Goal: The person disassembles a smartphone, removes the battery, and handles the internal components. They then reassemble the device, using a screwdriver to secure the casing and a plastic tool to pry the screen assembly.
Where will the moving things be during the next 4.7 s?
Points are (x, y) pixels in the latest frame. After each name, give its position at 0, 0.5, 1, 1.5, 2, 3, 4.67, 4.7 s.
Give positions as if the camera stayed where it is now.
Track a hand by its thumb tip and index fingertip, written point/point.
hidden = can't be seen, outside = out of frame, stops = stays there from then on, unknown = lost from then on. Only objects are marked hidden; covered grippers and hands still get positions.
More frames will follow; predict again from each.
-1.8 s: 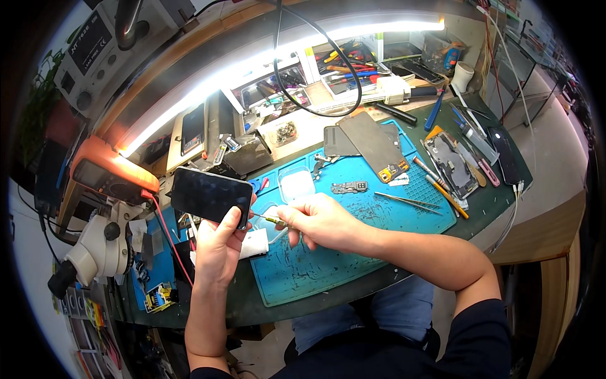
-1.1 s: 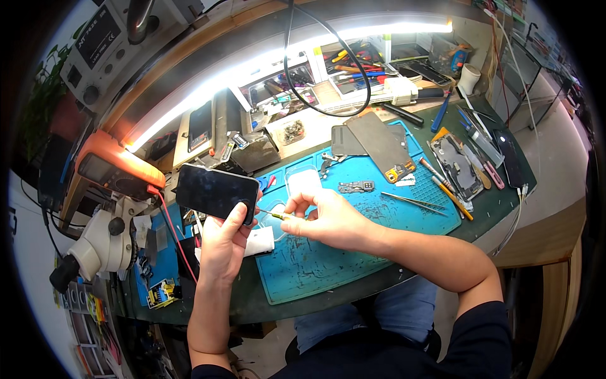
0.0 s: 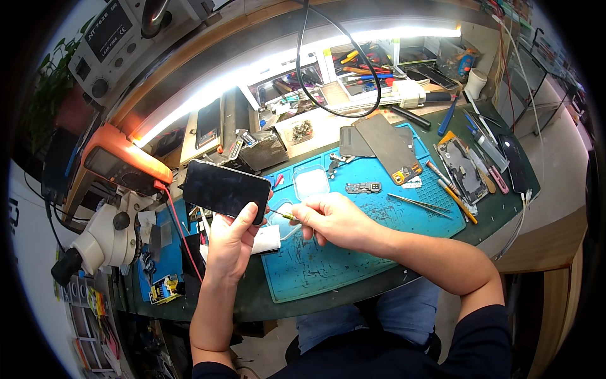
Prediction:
black smartphone: (226, 191) (231, 192) (203, 188) (232, 175) (277, 236) (296, 240) (288, 244) (288, 244)
yellow-green precision screwdriver: (292, 217) (296, 210) (291, 212) (366, 164) (432, 165) stops
double-edge razor blade: (412, 183) (412, 183) (412, 183) (412, 183) (412, 183) (403, 176) (294, 212) (294, 212)
left hand: (252, 205)/(255, 189) (265, 211)/(263, 193) (226, 200)/(219, 183) (227, 201)/(213, 185) (259, 217)/(242, 191) (288, 225)/(282, 206) (294, 233)/(282, 207) (293, 234)/(282, 206)
right hand: (290, 217)/(295, 225) (286, 222)/(291, 216) (288, 220)/(292, 213) (370, 170)/(374, 157) (416, 179)/(424, 172) (404, 189)/(405, 179) (312, 214)/(312, 209) (311, 215)/(312, 209)

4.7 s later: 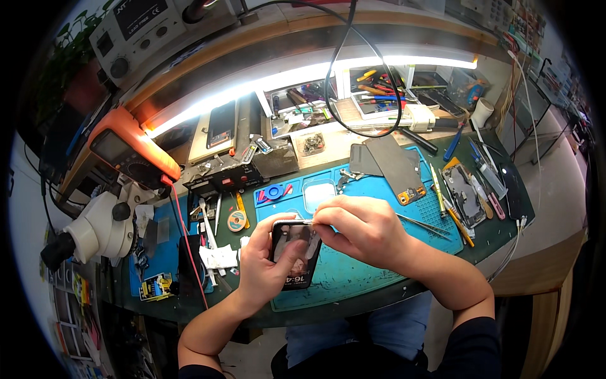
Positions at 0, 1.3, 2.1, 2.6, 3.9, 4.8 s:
black smartphone: (295, 254) (297, 273) (323, 287) (296, 278) (283, 277) (290, 292)
double-edge razor blade: (309, 223) (311, 267) (387, 243) hidden hidden (393, 277)
left hand: (302, 244)/(292, 216) (305, 275)/(300, 248) (356, 268)/(345, 268) (302, 282)/(325, 250) (271, 282)/(276, 224) (275, 293)/(281, 240)
right hand: (323, 227)/(325, 221) (325, 278)/(337, 271) (374, 251)/(380, 236) (303, 301)/(291, 251) (291, 297)/(277, 257) (295, 318)/(274, 280)

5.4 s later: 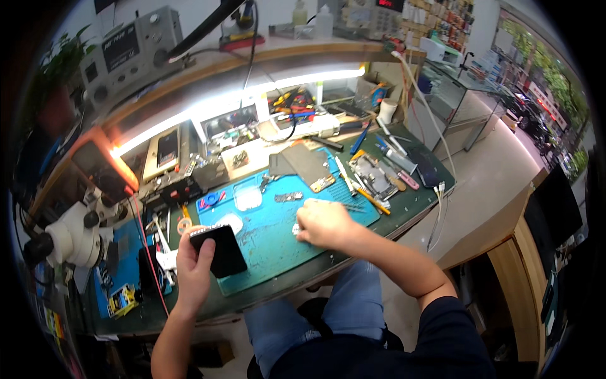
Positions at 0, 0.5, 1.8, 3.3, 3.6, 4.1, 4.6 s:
black smartphone: (221, 250) (229, 246) (234, 244) (214, 244) (215, 245) (221, 245) (226, 248)
double-edge razor blade: (296, 229) (300, 230) (241, 220) hidden hidden (303, 213) (303, 213)
left hand: (210, 240)/(206, 228) (228, 237)/(222, 219) (237, 236)/(234, 217) (213, 246)/(222, 221) (201, 243)/(218, 226) (204, 237)/(220, 214) (210, 259)/(219, 216)
right hand: (301, 237)/(307, 224) (305, 235)/(308, 226) (255, 226)/(259, 220) (236, 250)/(241, 240) (230, 246)/(233, 236) (247, 255)/(241, 221) (231, 276)/(218, 232)

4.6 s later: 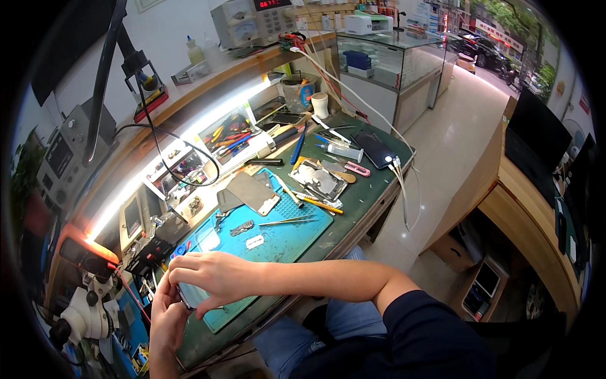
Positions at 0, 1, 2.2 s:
left hand: (183, 307)/(181, 268) (196, 309)/(164, 273) (222, 314)/(215, 301)
right hand: (203, 317)/(178, 284) (192, 304)/(177, 277) (199, 304)/(176, 279)

